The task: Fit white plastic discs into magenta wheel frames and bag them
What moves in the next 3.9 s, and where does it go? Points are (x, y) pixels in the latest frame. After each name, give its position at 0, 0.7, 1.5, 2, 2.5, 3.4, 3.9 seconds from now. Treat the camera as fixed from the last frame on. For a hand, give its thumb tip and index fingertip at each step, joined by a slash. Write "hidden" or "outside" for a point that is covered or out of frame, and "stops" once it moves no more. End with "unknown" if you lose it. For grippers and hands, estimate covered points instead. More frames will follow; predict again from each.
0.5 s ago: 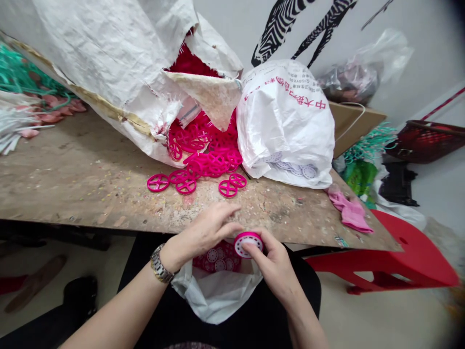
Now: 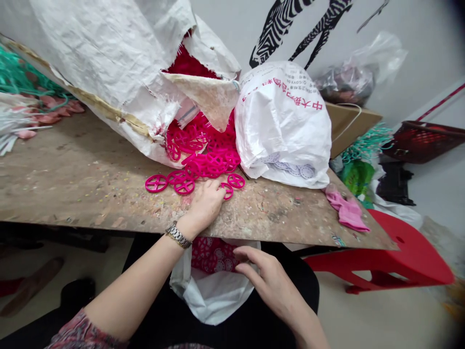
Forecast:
magenta wheel frame: (225, 191) (234, 213) (232, 209) (230, 208) (229, 207) (232, 209) (233, 213)
white perforated plastic disc: hidden hidden hidden hidden hidden (244, 211) (234, 218)
left hand: (224, 196)/(225, 195) (227, 205)/(229, 210) (234, 206)/(230, 205) (232, 206)/(229, 206) (231, 204)/(229, 205) (236, 210)/(235, 204) (233, 219)/(237, 212)
right hand: (239, 264)/(232, 255) (242, 209)/(241, 208) (260, 198)/(252, 191) (272, 161)/(272, 159) (264, 158)/(265, 161) (251, 211)/(255, 214) (243, 216)/(239, 210)

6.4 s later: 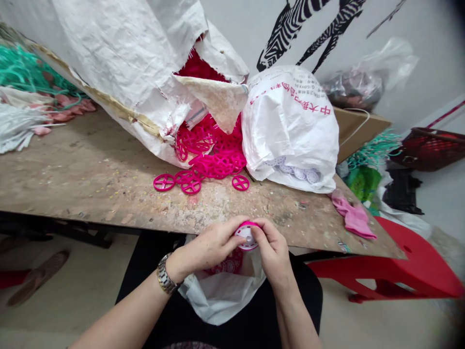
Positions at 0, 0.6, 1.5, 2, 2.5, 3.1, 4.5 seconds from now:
magenta wheel frame: (240, 183) (242, 183) (244, 213) (239, 209) (237, 205) (247, 217) (242, 222)
white perforated plastic disc: hidden hidden hidden hidden hidden (256, 208) (243, 227)
left hand: (247, 239)/(258, 224) (238, 189)/(240, 189) (244, 211)/(245, 204) (242, 207)/(239, 209) (241, 205)/(239, 205) (236, 219)/(248, 216) (244, 224)/(249, 221)
right hand: (253, 225)/(247, 228) (242, 260)/(234, 253) (252, 209)/(249, 205) (304, 180)/(306, 175) (310, 171)/(309, 172) (269, 212)/(261, 204) (247, 225)/(246, 221)

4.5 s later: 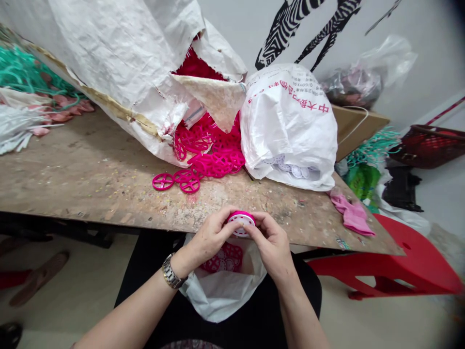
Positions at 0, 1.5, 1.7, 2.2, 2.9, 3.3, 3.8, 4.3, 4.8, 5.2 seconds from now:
magenta wheel frame: (241, 220) (248, 227) (247, 234) hidden hidden hidden hidden hidden hidden hidden
magenta wheel frame: (183, 177) (183, 177) (183, 177) (184, 176) (232, 219) (233, 214) (226, 203) stops
white perforated plastic disc: (241, 225) (248, 230) (247, 237) hidden hidden hidden hidden hidden hidden hidden
white perforated plastic disc: hidden hidden hidden hidden hidden hidden hidden hidden (279, 166) (280, 184)
left hand: (243, 221)/(247, 219) (243, 231)/(252, 213) (240, 235)/(248, 219) (185, 183)/(185, 181) (224, 228)/(232, 226) (233, 212)/(236, 200) (229, 200)/(228, 197) stops
right hand: (246, 223)/(245, 219) (246, 226)/(246, 219) (243, 236)/(242, 229) (242, 267)/(236, 259) (242, 212)/(239, 209) (243, 206)/(240, 206) (265, 164)/(265, 164) (265, 162)/(264, 163) (287, 165)/(286, 168) (282, 184)/(281, 184)

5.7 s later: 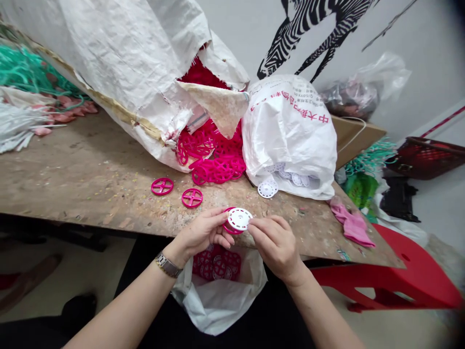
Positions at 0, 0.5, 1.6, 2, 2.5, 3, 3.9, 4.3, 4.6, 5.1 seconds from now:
magenta wheel frame: (232, 222) (230, 222) (243, 231) (242, 228) (244, 233) (245, 240) hidden hidden hidden hidden
magenta wheel frame: (192, 198) (192, 198) (192, 198) (192, 198) (192, 198) (192, 198) (220, 211) (237, 220) (233, 217) (232, 217)
white perforated plastic disc: (240, 218) (234, 222) (243, 234) (242, 228) (244, 234) (246, 241) hidden hidden hidden hidden
left hand: (231, 215)/(236, 215) (237, 222)/(238, 215) (245, 233)/(246, 233) (241, 232)/(243, 214) (244, 235)/(248, 221) (245, 237)/(256, 227) (223, 219)/(223, 190) (237, 223)/(235, 202) (234, 215)/(235, 210) (233, 216)/(232, 210)
right hand: (255, 232)/(245, 229) (250, 237)/(238, 229) (250, 227)/(246, 231) (246, 230)/(246, 221) (246, 229)/(245, 226) (247, 232)/(245, 232) (248, 232)/(245, 221) (242, 215)/(242, 211) (252, 202)/(251, 200) (260, 190)/(271, 183)

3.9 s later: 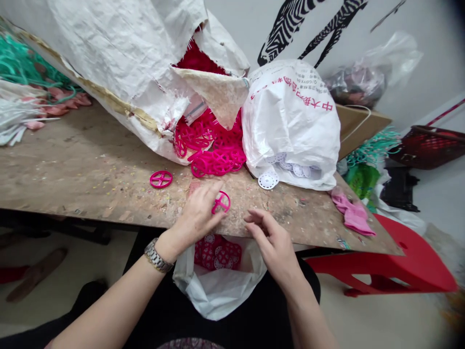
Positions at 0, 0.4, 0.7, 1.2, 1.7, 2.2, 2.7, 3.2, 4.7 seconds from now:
magenta wheel frame: (219, 203) (238, 211) (233, 209) (231, 208) (231, 203) (235, 211) (239, 217) (242, 221) (240, 247)
white perforated plastic disc: hidden hidden hidden hidden (255, 195) (237, 213) (239, 221) (242, 223) (240, 250)
left hand: (223, 211)/(222, 182) (237, 214)/(235, 194) (234, 206)/(235, 202) (233, 207)/(232, 202) (234, 205)/(231, 195) (236, 214)/(238, 204) (242, 219)/(245, 220) (243, 224)/(245, 221) (211, 208)/(208, 189)
right hand: (249, 223)/(246, 213) (243, 206)/(242, 202) (252, 194)/(251, 192) (261, 181)/(272, 174) (259, 191)/(263, 187) (244, 211)/(245, 206) (244, 219)/(245, 217) (246, 218)/(247, 220) (242, 242)/(239, 247)

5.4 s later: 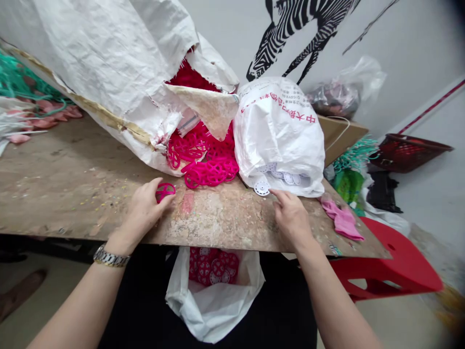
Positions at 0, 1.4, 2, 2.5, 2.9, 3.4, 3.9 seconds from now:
magenta wheel frame: (164, 192) (215, 223) (223, 235) (231, 237) (236, 235) (235, 236) (241, 261)
white perforated plastic disc: (262, 188) (244, 221) (229, 235) (231, 242) (236, 237) (235, 237) (240, 262)
left hand: (174, 194)/(165, 181) (210, 211)/(225, 215) (221, 222)/(230, 217) (231, 235)/(235, 239) (237, 242)/(239, 230) (232, 242)/(238, 228) (238, 259)/(247, 250)
right hand: (276, 202)/(268, 192) (249, 221)/(251, 226) (233, 233)/(231, 225) (236, 238)/(237, 237) (241, 234)/(242, 233) (235, 240)/(237, 234) (239, 254)/(237, 252)

